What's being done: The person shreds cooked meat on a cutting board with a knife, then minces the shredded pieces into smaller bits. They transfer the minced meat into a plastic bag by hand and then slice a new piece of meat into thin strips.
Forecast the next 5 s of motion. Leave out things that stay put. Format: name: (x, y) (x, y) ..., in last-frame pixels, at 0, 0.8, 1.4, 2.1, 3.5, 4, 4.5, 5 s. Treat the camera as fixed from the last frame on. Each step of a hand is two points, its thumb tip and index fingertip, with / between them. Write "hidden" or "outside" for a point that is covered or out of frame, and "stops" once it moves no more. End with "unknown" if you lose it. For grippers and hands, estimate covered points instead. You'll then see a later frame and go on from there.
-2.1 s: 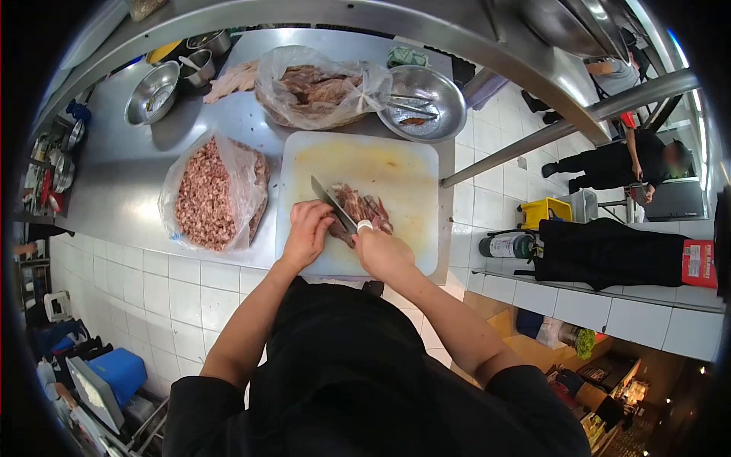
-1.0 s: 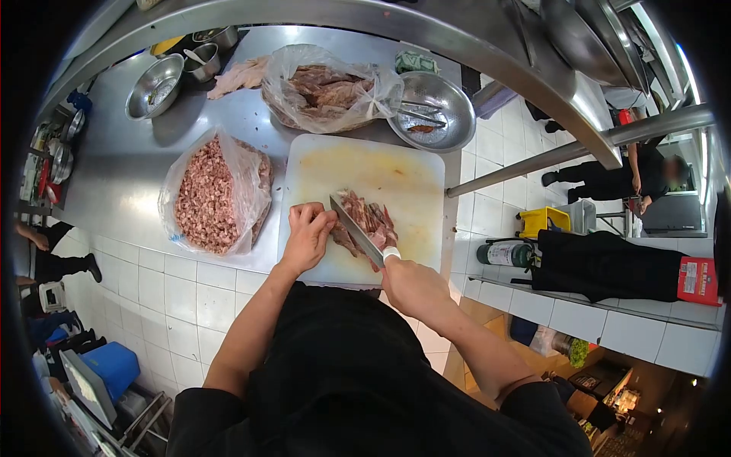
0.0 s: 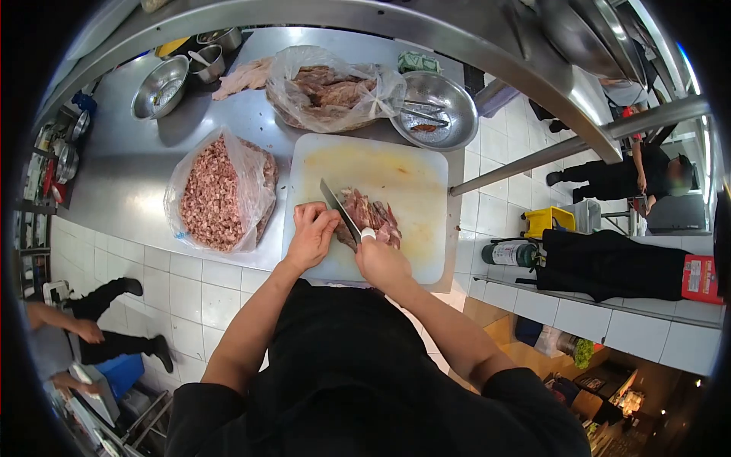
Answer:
white-handled kitchen knife: (345, 216) (361, 238) (357, 234) (341, 217) (349, 224) (341, 217) (337, 211) (348, 224)
right hand: (365, 252)/(370, 254) (377, 267)/(385, 268) (381, 267)/(388, 266) (363, 256)/(371, 255) (380, 258)/(386, 256) (369, 250)/(370, 245) (356, 246)/(362, 247) (369, 256)/(382, 259)

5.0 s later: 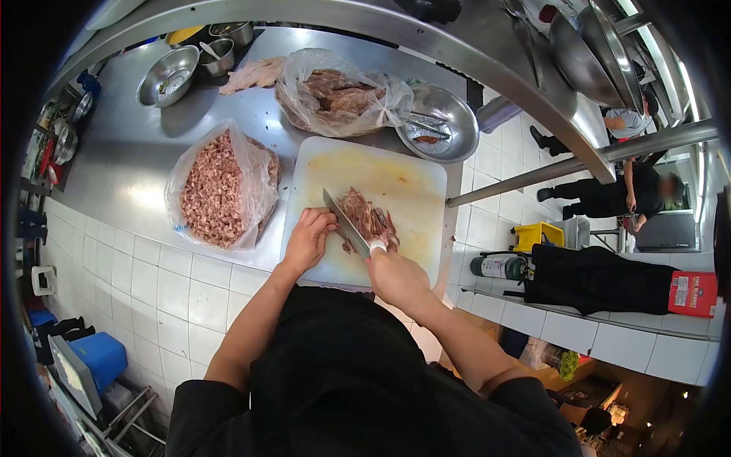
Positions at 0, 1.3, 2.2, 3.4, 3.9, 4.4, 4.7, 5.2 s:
white-handled kitchen knife: (351, 228) (332, 214) (341, 227) (418, 231) (419, 238) (414, 237) (417, 236) (427, 233)
bunch of cooked meat strips: (364, 223) (361, 221) (363, 221) (367, 228) (372, 234) (361, 230) (369, 232) (379, 233)
left hand: (329, 227)/(334, 221) (325, 225)/(329, 218) (321, 226)/(326, 221) (369, 219)/(364, 192) (379, 232)/(377, 209) (380, 245)/(381, 225) (390, 236)/(392, 215) (399, 246)/(403, 218)
right hand: (370, 261)/(382, 264) (350, 246)/(359, 247) (362, 257)/(372, 256) (420, 261)/(429, 268) (421, 262)/(422, 265) (415, 261)/(424, 266) (420, 259)/(421, 262) (425, 275)/(428, 268)

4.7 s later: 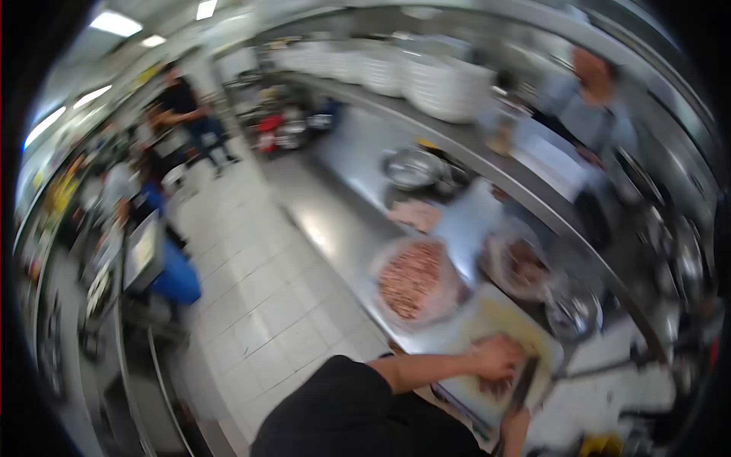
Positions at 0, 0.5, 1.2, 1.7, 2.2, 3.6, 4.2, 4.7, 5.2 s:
white-handled kitchen knife: (523, 387) (532, 386) (528, 390) (529, 383) (525, 377) (528, 368) (524, 360) (527, 356) (520, 367)
left hand: (511, 375)/(520, 361) (508, 388)/(521, 371) (501, 399)/(517, 383) (510, 379)/(513, 378) (507, 381)/(512, 380) (511, 367)/(516, 366) (510, 367)/(512, 366) stops
right hand: (516, 404)/(514, 408) (513, 417)/(517, 413) (504, 416)/(508, 412) (516, 414)/(514, 415) (516, 406)/(517, 409) (519, 391)/(519, 395) (509, 387)/(509, 392) (516, 381)/(516, 384) (507, 389)/(507, 395)

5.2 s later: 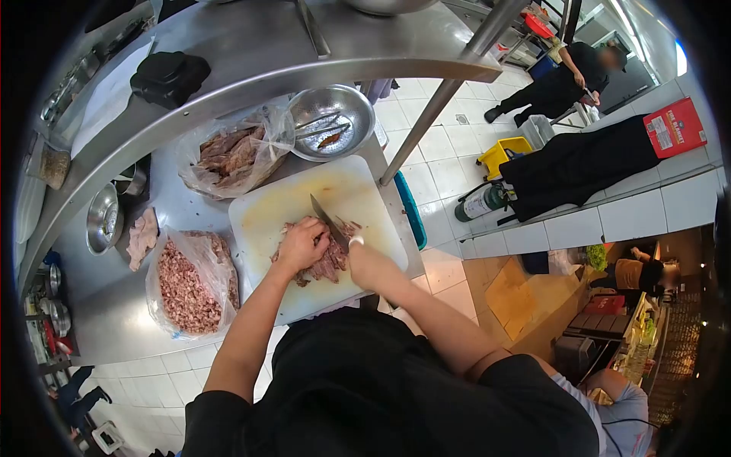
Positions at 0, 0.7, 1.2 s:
left hand: (326, 237)/(324, 234) (323, 237)/(321, 234) (337, 252)/(333, 235)
right hand: (349, 256)/(356, 257) (349, 262)/(351, 258) (344, 261)/(346, 247)

